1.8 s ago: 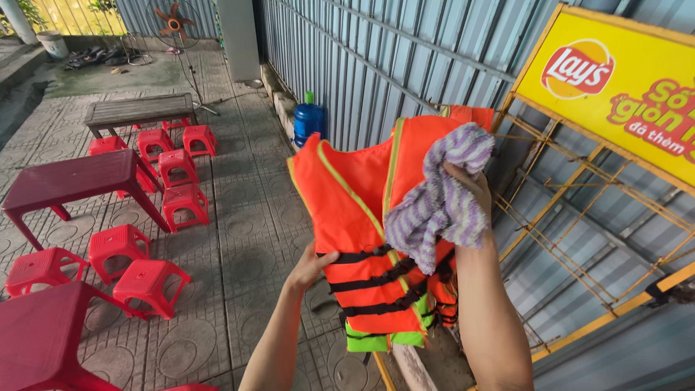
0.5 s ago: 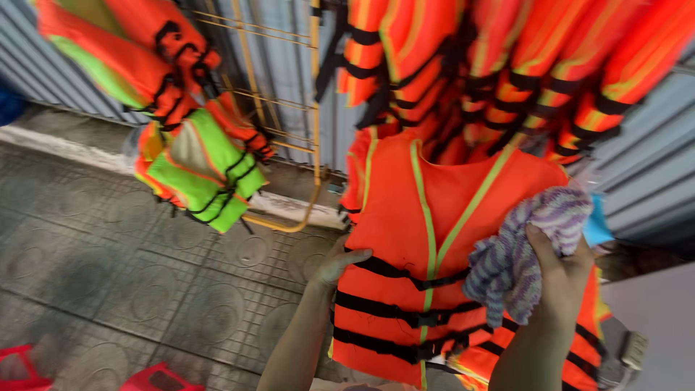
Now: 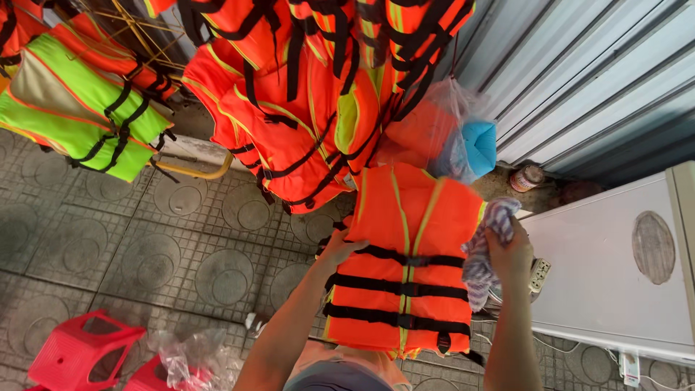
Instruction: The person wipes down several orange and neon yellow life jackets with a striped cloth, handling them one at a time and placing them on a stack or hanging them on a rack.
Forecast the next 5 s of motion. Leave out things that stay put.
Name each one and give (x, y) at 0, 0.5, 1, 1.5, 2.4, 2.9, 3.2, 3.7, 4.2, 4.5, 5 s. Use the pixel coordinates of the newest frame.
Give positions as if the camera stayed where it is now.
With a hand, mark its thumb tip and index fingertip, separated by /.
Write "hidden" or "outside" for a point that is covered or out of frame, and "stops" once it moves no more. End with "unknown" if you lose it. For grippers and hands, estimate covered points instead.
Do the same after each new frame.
purple and white striped cloth: (485, 250) (442, 227) (403, 202) (391, 206) (402, 275) (437, 268) (422, 252) (459, 249) (477, 271) (511, 289) (403, 227)
orange life jacket with three straps: (404, 261) (400, 264) (400, 264) (403, 261) (414, 261) (413, 257) (416, 258) (422, 220) (411, 247) (418, 256) (418, 256)
left hand: (366, 242)/(357, 227) (369, 250)/(357, 231) (362, 249)/(355, 232) (363, 244)/(354, 228) (370, 233)/(361, 220) (371, 234)/(361, 220) (373, 234)/(365, 222) (421, 214)/(422, 176) (469, 276)/(464, 239) (419, 291)/(421, 259) (404, 321)/(400, 282)
right hand: (488, 228)/(500, 217) (429, 225)/(428, 212) (391, 224)/(388, 212) (379, 226)/(375, 216) (385, 297)/(380, 284) (425, 287)/(427, 271) (421, 262)/(422, 250) (468, 248)/(469, 235) (484, 261)/(481, 254) (520, 280)/(519, 275) (393, 244)/(390, 232)

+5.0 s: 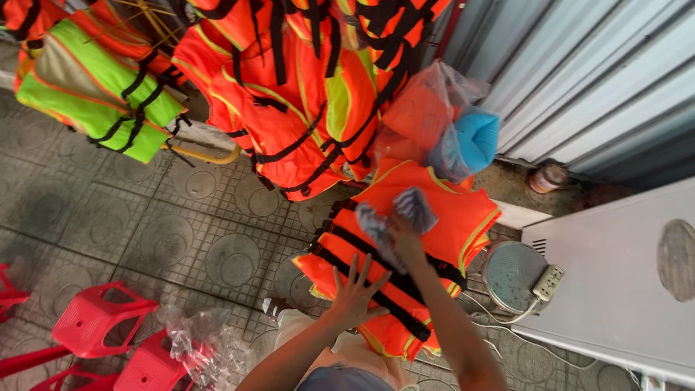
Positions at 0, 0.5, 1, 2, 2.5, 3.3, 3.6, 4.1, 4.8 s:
purple and white striped cloth: (396, 217) (394, 192) (395, 213) (444, 248) (391, 215) (408, 287) (455, 338) (418, 256) (408, 192)
left hand: (389, 314)/(388, 274) (393, 327)/(396, 282) (392, 321)/(396, 277) (393, 314)/(398, 278) (380, 333)/(392, 305) (399, 289)/(404, 262) (396, 283)/(397, 255) (387, 272)/(375, 240) (383, 290)/(384, 257)
right hand: (386, 235)/(383, 222) (386, 214)/(380, 207) (395, 237)/(386, 228) (432, 261)/(432, 244) (378, 228)/(371, 217) (389, 322)/(381, 312) (441, 346)/(433, 337) (395, 252)/(394, 239) (402, 186)/(408, 189)

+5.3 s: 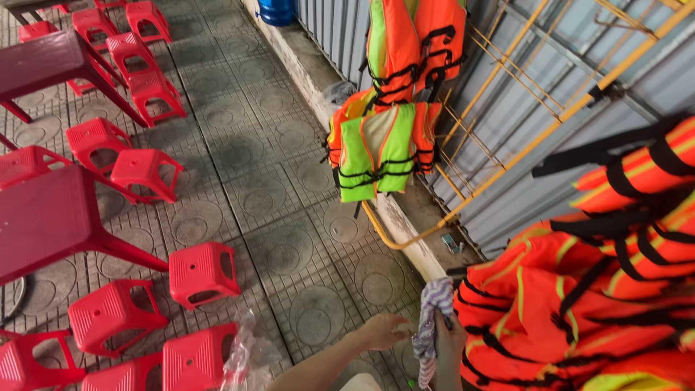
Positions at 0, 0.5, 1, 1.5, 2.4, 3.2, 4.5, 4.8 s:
purple and white striped cloth: (431, 324) (398, 188) (397, 167) (396, 156) (445, 281) outside outside outside
neon yellow-green life jacket: (376, 152) (376, 152) (368, 167) (351, 168) (385, 241) outside outside outside
left hand: (405, 338)/(408, 322) (350, 187)/(343, 178) (347, 165)/(332, 152) (328, 137)/(322, 139) (327, 160)/(333, 169) outside outside outside
right hand: (442, 309)/(442, 309) (401, 176)/(399, 173) (403, 156)/(407, 149) (403, 146)/(403, 140) (452, 268)/(452, 253) outside outside outside

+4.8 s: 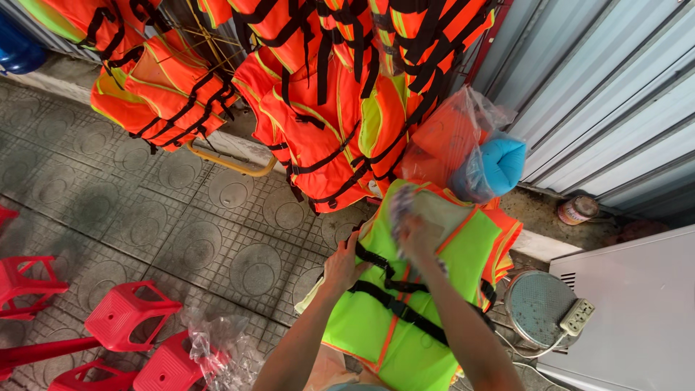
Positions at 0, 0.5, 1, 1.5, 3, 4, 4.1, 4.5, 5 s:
purple and white striped cloth: (405, 215) (420, 213) (463, 225) (449, 244) (447, 262) (451, 216) (456, 226) (482, 235) (447, 250)
neon yellow-green life jacket: (407, 288) (418, 282) (413, 281) (416, 289) (411, 276) (414, 276) (416, 279) (415, 273) (419, 204)
left hand: (371, 268)/(357, 231) (372, 265)/(357, 230) (369, 261)/(353, 229) (372, 258)/(355, 232) (365, 256)/(355, 232) (365, 255)/(356, 232) (366, 254)/(356, 231) (364, 251)/(349, 233) (381, 260)/(366, 203)
right hand: (402, 230)/(401, 222) (424, 216)/(419, 202) (466, 231)/(468, 219) (450, 248)/(449, 237) (452, 271)/(454, 257) (454, 214)/(454, 213) (457, 227)/(460, 221) (493, 240)/(492, 228) (455, 232)/(454, 218)

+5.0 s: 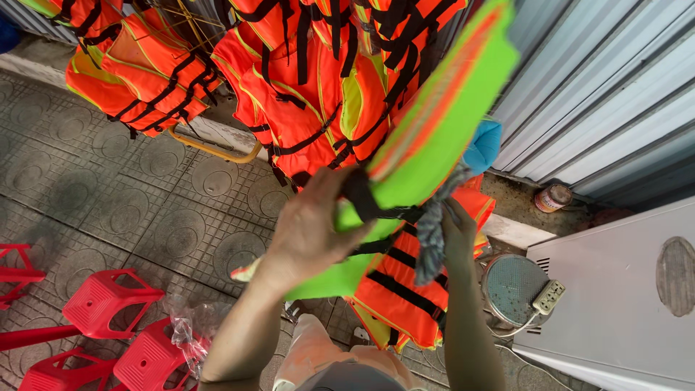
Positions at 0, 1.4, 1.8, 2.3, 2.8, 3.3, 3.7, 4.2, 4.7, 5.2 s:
purple and white striped cloth: (434, 228) (468, 223) (399, 211) (354, 228) (351, 231) (382, 264) (424, 262) (432, 263) (462, 242) (420, 206)
neon yellow-green life jacket: (407, 179) (414, 238) stops
left hand: (372, 228)/(357, 173) (422, 287)/(412, 252) (420, 291)/(409, 258) (419, 293)/(408, 263) (419, 287)/(414, 259) (373, 292)/(372, 244) (383, 297)/(375, 245) (383, 299)/(377, 249) (388, 302)/(387, 253) (397, 305)/(399, 257)
right hand: (442, 210)/(441, 197) (465, 218)/(472, 208) (410, 223)/(405, 209) (363, 234)/(356, 228) (372, 239)/(359, 233) (395, 279)/(398, 268) (431, 277)/(430, 263) (444, 277)/(444, 268) (471, 248)/(472, 241) (433, 211)/(432, 197)

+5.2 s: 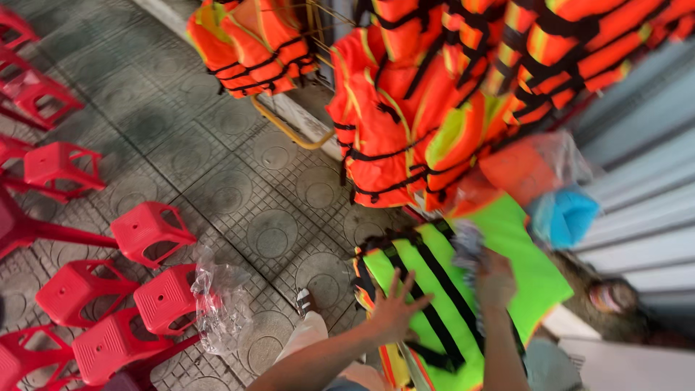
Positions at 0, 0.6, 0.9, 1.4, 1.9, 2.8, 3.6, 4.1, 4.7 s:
purple and white striped cloth: (468, 252) (371, 194) (318, 167) (272, 88) (262, 71) (222, 76) (285, 102) (418, 202) (518, 308)
orange life jacket with two straps: (266, 43) (266, 43) (266, 43) (266, 43) (267, 69) (211, 95) (269, 105) (400, 189) (439, 287)
left hand: (415, 343)/(432, 295) (372, 269)/(385, 255) (324, 202)/(326, 197) (227, 71)/(224, 70) (223, 62)/(205, 50) (156, 45)/(138, 36) (192, 11)/(203, 18) (389, 61)/(400, 67) (485, 196)/(473, 203)
right hand: (480, 262)/(484, 248) (382, 182)/(386, 177) (330, 150)/(332, 149) (273, 67)/(275, 63) (263, 45)/(281, 32) (222, 46)/(224, 47) (292, 77)/(301, 75) (457, 178)/(458, 184) (547, 287)/(539, 287)

